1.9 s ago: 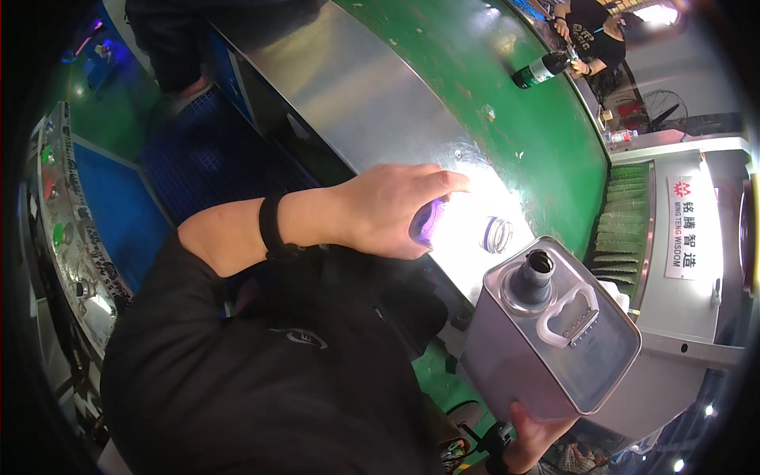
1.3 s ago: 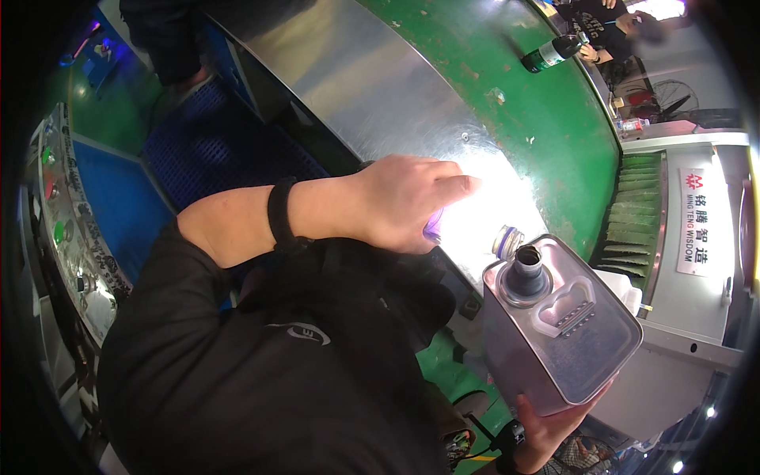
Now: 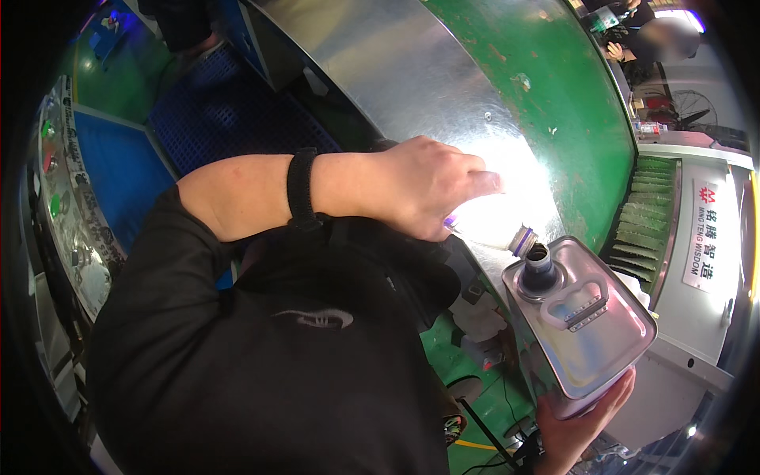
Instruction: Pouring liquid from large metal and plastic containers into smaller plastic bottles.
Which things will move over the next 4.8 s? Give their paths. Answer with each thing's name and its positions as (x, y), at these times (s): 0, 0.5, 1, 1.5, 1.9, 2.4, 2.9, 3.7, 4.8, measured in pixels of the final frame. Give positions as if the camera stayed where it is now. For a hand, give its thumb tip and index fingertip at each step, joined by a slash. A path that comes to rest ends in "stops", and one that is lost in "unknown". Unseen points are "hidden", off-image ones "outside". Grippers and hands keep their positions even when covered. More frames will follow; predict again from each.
left hand: (445, 220)/(500, 189) (444, 219)/(499, 188) (443, 222)/(495, 188) (439, 221)/(490, 187) (438, 220)/(491, 187) (437, 219)/(486, 187) (437, 220)/(481, 186) (436, 223)/(477, 193) (436, 224)/(478, 195)

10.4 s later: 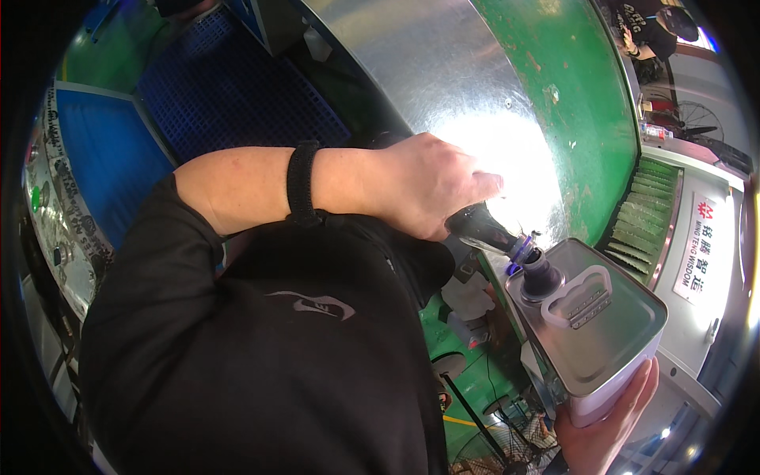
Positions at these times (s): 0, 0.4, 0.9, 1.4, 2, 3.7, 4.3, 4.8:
large rectangular metal can: (584, 330) (585, 328) (585, 326) (584, 327) (584, 328) (584, 325) (582, 320) (576, 318)

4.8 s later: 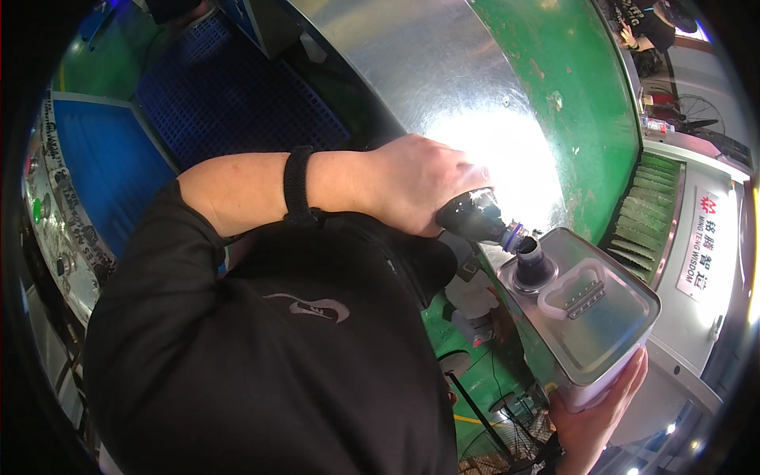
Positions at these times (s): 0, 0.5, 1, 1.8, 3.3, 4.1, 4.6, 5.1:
large rectangular metal can: (577, 318) (577, 319) (576, 320) (604, 215) (587, 139) stops
small clear plastic bottle: (468, 213) (470, 214) (474, 208) outside (487, 218) (492, 259) (472, 283) (460, 281)
blue bottle cap: hidden hidden hidden hidden (535, 283) (563, 295) (533, 315) (521, 311)
left hand: (445, 210)/(485, 189) (449, 212)/(488, 191) (449, 214)/(493, 192) (481, 86)/outside (463, 256)/(525, 192) (459, 281)/(523, 238) (433, 305)/(493, 270) (420, 313)/(480, 274)
right hand: (563, 400)/(644, 343) (562, 401)/(643, 346) (548, 397)/(632, 358) (551, 279)/(626, 258) (524, 282)/(539, 275) (541, 309)/(571, 289) (514, 323)/(540, 302) (500, 321)/(528, 305)

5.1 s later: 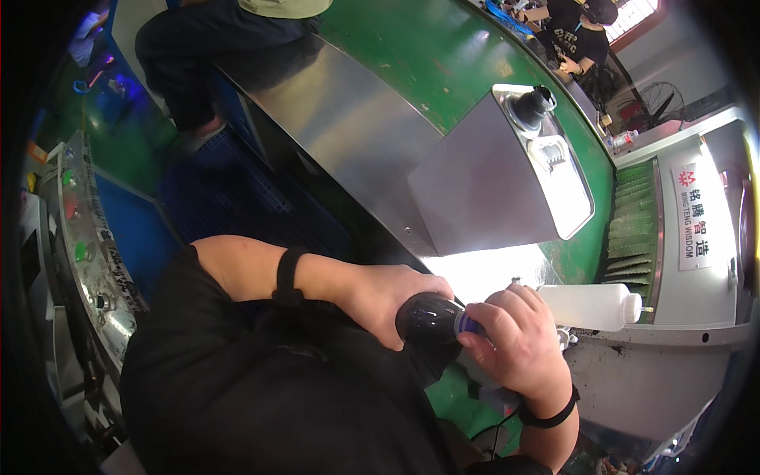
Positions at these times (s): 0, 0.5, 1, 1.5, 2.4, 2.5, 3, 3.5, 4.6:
small clear plastic bottle: (427, 318) (411, 298) (383, 288) (357, 268) (328, 100) (336, 100) (363, 104) (380, 115) (390, 114)
blue bottle cap: (473, 324) hidden hidden hidden (319, 26) (334, 28) (364, 62) (392, 92) (413, 93)
red cap with pull ring: hidden (535, 332) (535, 332) (535, 332) (525, 321) (520, 327) (557, 364) (581, 116) (560, 109)
left hand: (398, 347)/(445, 311) (389, 319)/(429, 276) (372, 313)/(411, 269) (364, 295)/(396, 251) (337, 88)/(340, 59) (347, 86)/(349, 58) (375, 123)/(369, 76) (397, 147)/(382, 87) (404, 147)/(395, 86)
right hand: (460, 338)/(473, 315) (437, 293)/(452, 289) (403, 281)/(423, 277) (396, 260)/(418, 258) (523, 323)/(528, 322) (517, 326)/(521, 326) (554, 365)/(569, 352) (595, 133)/(592, 94) (567, 122)/(555, 75)

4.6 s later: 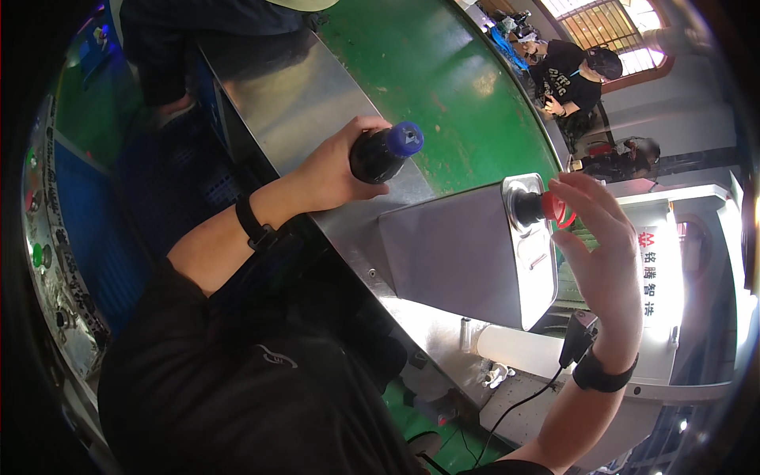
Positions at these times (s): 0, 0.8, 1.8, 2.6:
large rectangular metal can: (473, 249) (473, 249) (473, 249) (486, 272)
blue bottle cap: (406, 138) (389, 133) (395, 133) (390, 115)
right hand: (558, 225)/(563, 177) (545, 181)/(546, 175) (542, 186)/(559, 203) (539, 303)/(555, 300)

